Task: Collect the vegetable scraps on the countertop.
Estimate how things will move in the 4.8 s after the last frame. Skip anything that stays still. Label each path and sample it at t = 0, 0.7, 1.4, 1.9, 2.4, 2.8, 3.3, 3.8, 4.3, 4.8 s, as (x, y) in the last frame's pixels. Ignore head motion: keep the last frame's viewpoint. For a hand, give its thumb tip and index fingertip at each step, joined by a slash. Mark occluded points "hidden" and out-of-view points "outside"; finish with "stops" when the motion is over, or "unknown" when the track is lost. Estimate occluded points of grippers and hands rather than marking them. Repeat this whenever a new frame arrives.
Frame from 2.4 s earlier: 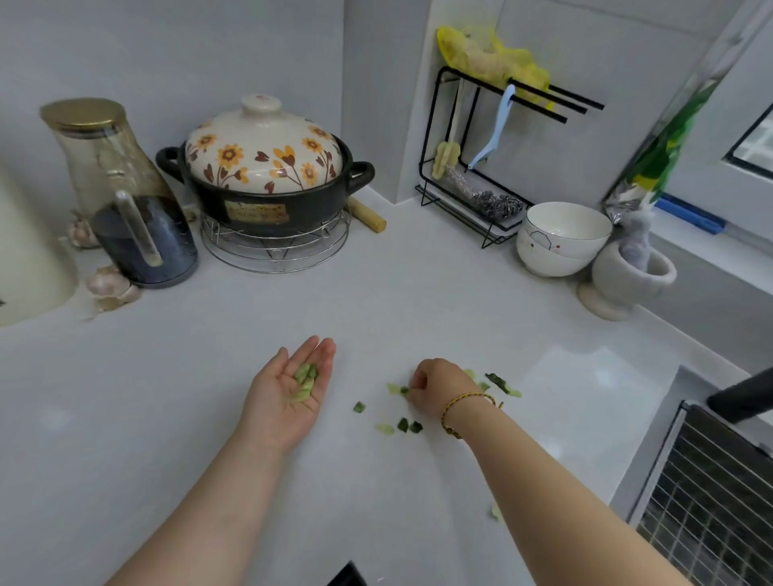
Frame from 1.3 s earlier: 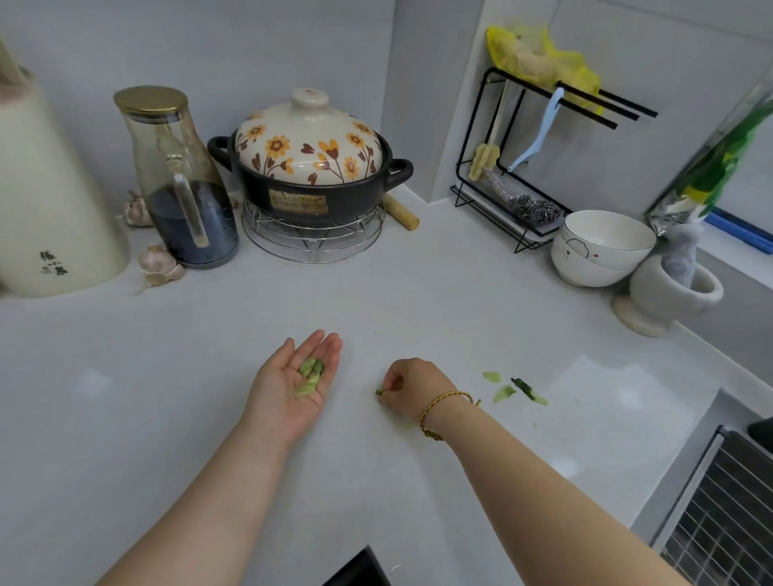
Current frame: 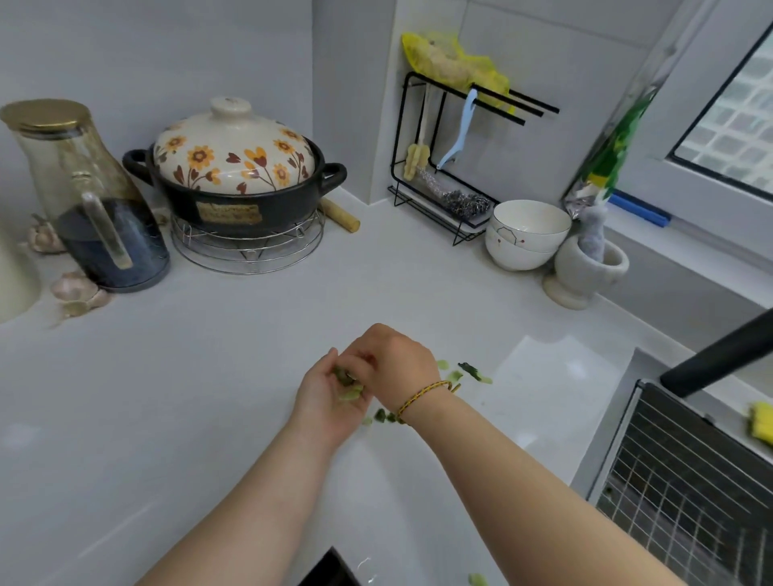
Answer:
green vegetable scraps: (348, 384) (327, 378) (294, 382) (299, 381) (292, 374) (286, 374) (293, 377) (342, 376) (336, 380) (336, 382)
left hand: (343, 350)/(368, 348) (319, 346)/(345, 340) (287, 346)/(313, 342) (292, 345)/(320, 342) (285, 338)/(311, 335) (281, 338)/(306, 335) (286, 343)/(314, 333) (337, 344)/(363, 339) (330, 346)/(357, 342) (330, 345)/(360, 341)
right hand: (339, 349)/(340, 358) (374, 349)/(369, 347) (396, 391)/(399, 400) (379, 409)/(373, 401) (377, 379)/(377, 381) (374, 379)/(367, 368) (379, 384)/(378, 387) (359, 349)/(347, 349) (393, 407)/(389, 392) (430, 387)/(428, 392)

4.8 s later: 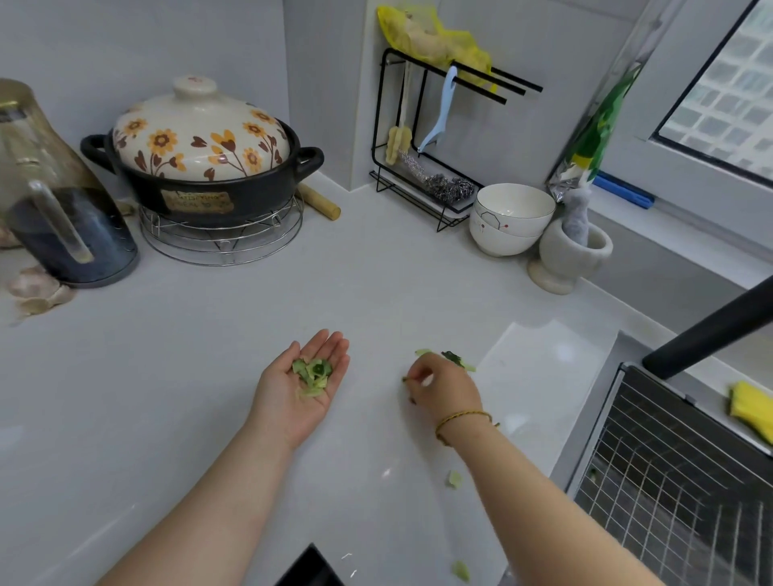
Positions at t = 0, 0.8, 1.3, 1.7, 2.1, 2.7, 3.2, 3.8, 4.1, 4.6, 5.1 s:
green vegetable scraps: (313, 376) (329, 361) (326, 358) (328, 358) (336, 360) (336, 359) (350, 360) (336, 365) (325, 372) (320, 381) (341, 379)
left hand: (307, 338)/(337, 332) (323, 327)/(353, 324) (320, 323)/(349, 319) (323, 323)/(351, 319) (331, 324)/(360, 323) (329, 324)/(358, 321) (351, 329)/(378, 323) (332, 330)/(360, 325) (320, 337)/(347, 335) (314, 344)/(344, 342) (334, 344)/(362, 340)
right hand: (412, 377)/(409, 382) (437, 355)/(433, 353) (428, 351)/(420, 344) (444, 339)/(446, 338) (456, 362)/(452, 350) (461, 364)/(461, 361) (359, 349)/(352, 347) (422, 392)/(420, 390) (428, 400)/(437, 404) (415, 396)/(411, 389) (385, 356)/(394, 364)

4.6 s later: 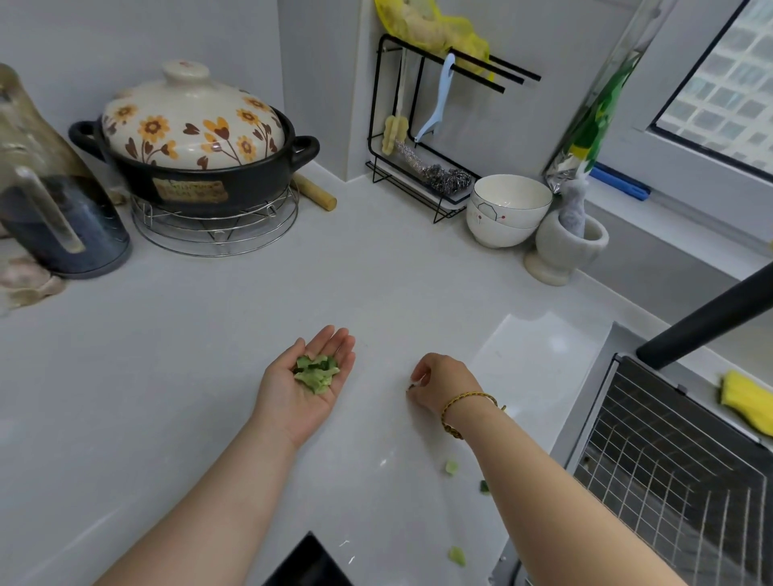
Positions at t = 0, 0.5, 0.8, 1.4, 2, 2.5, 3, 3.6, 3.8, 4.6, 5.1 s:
green vegetable scraps: (316, 372) (337, 370) (363, 366) (395, 379) (370, 440) (373, 454) (371, 449) (380, 476) (384, 494) (439, 482) (480, 482)
left hand: (311, 335)/(341, 333) (330, 335)/(359, 331) (362, 333)/(389, 330) (398, 346)/(427, 352) (372, 434)/(398, 390) (396, 400)/(405, 416) (380, 403)/(409, 417) (383, 420)/(422, 446) (386, 436)/(428, 464) (450, 438)/(488, 452) (487, 440)/(529, 453)
right hand: (412, 387)/(407, 379) (382, 346)/(391, 354) (385, 339)/(369, 336) (454, 456)/(448, 455) (493, 487)/(484, 468) (518, 469)/(530, 476) (497, 457)/(496, 452) (464, 552)/(454, 532) (469, 553)/(456, 552) (455, 475)/(448, 462) (507, 476)/(493, 456)

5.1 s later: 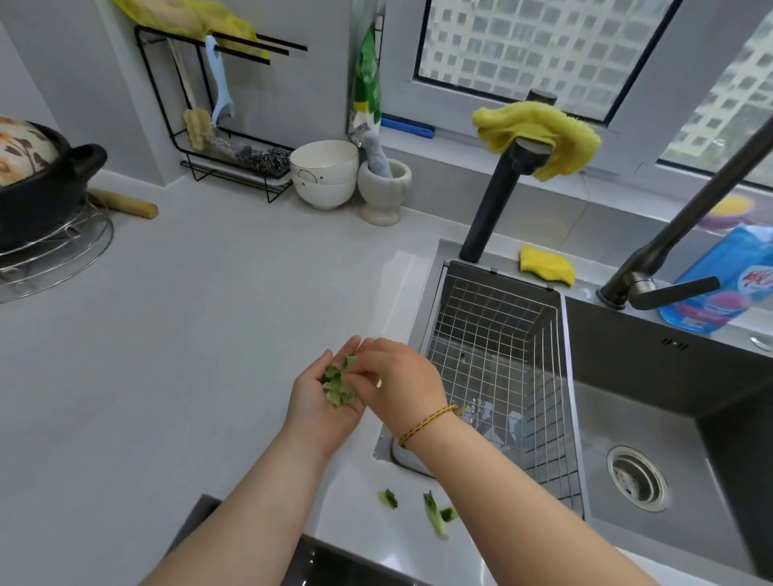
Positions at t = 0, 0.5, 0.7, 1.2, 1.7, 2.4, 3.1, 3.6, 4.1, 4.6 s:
green vegetable scraps: (337, 383) (337, 389) (319, 418) (322, 434) (349, 430) (375, 424) (372, 418) (381, 419) (443, 419) (480, 431)
left hand: (336, 351)/(364, 343) (333, 354)/(361, 350) (313, 377)/(343, 376) (322, 389)/(353, 392) (355, 386)/(385, 393) (398, 386)/(410, 391) (379, 376)/(405, 385) (386, 380)/(415, 387) (451, 381)/(486, 387) (482, 396)/(520, 401)
right hand: (343, 362)/(335, 356) (387, 465)/(382, 458) (389, 474)/(383, 465) (439, 477)/(448, 477) (432, 493)/(430, 482) (450, 516)/(444, 498) (468, 512)/(459, 504) (469, 486)/(486, 497) (464, 393)/(453, 387) (561, 433)/(560, 431)

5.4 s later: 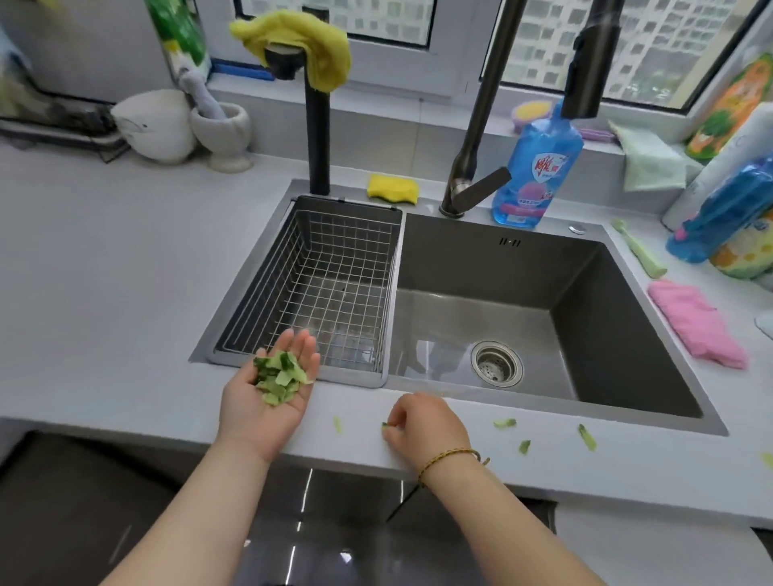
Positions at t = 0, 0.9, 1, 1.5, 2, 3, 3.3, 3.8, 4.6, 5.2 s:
green vegetable scraps: (279, 377) (246, 353) (248, 353) (338, 353) (414, 353) (419, 353) (417, 352) (427, 355) (444, 362) (533, 379)
left hand: (280, 344)/(294, 332) (243, 322)/(266, 314) (246, 323)/(266, 313) (340, 323)/(364, 315) (412, 324)/(441, 317) (420, 324)/(450, 321) (417, 323)/(448, 318) (427, 325)/(458, 323) (442, 332)/(476, 332) (540, 355)/(573, 350)
right hand: (388, 413)/(388, 426) (334, 415)/(321, 417) (341, 408)/(332, 414) (347, 349)/(345, 354) (483, 410)/(478, 398) (515, 416)/(505, 399) (506, 415)/(496, 410) (527, 433)/(536, 430) (530, 443)/(524, 446) (553, 372)/(536, 362)

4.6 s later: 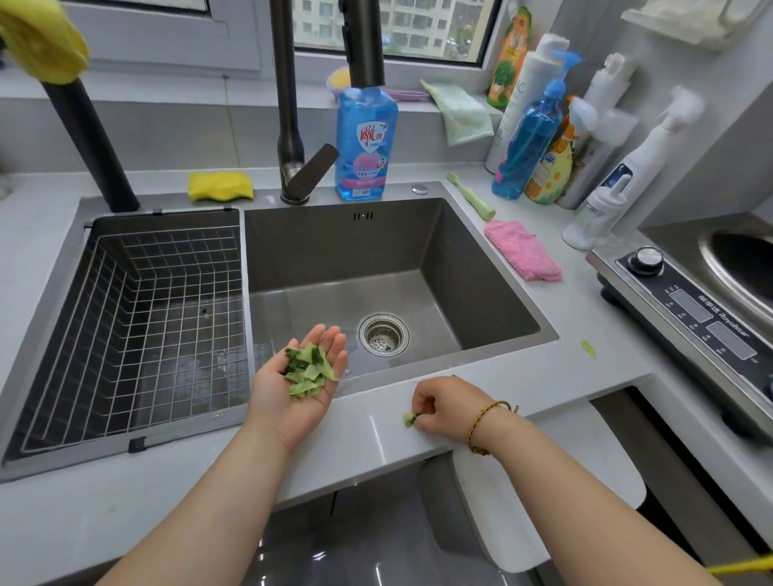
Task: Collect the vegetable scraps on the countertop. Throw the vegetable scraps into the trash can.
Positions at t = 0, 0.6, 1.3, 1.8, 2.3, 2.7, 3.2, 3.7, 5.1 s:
green vegetable scraps: (308, 370) (400, 354) (405, 341) (413, 329) (444, 329) (469, 330) (477, 328) (473, 325) (527, 544)
white trash can lid: (522, 507) (522, 507) (522, 507) (522, 507) (522, 507) (522, 507) (522, 507) (522, 507) (636, 505)
left hand: (302, 337)/(328, 331) (402, 328)/(426, 316) (402, 317)/(426, 304) (410, 307)/(435, 296) unknown
right hand: (414, 412)/(409, 418) (410, 345)/(396, 339) (480, 380)/(479, 369) (466, 368)/(474, 375) (585, 343)/(591, 341) (587, 340)/(588, 341) (503, 312)/(492, 319) (529, 308)/(512, 318) (608, 519)/(616, 549)

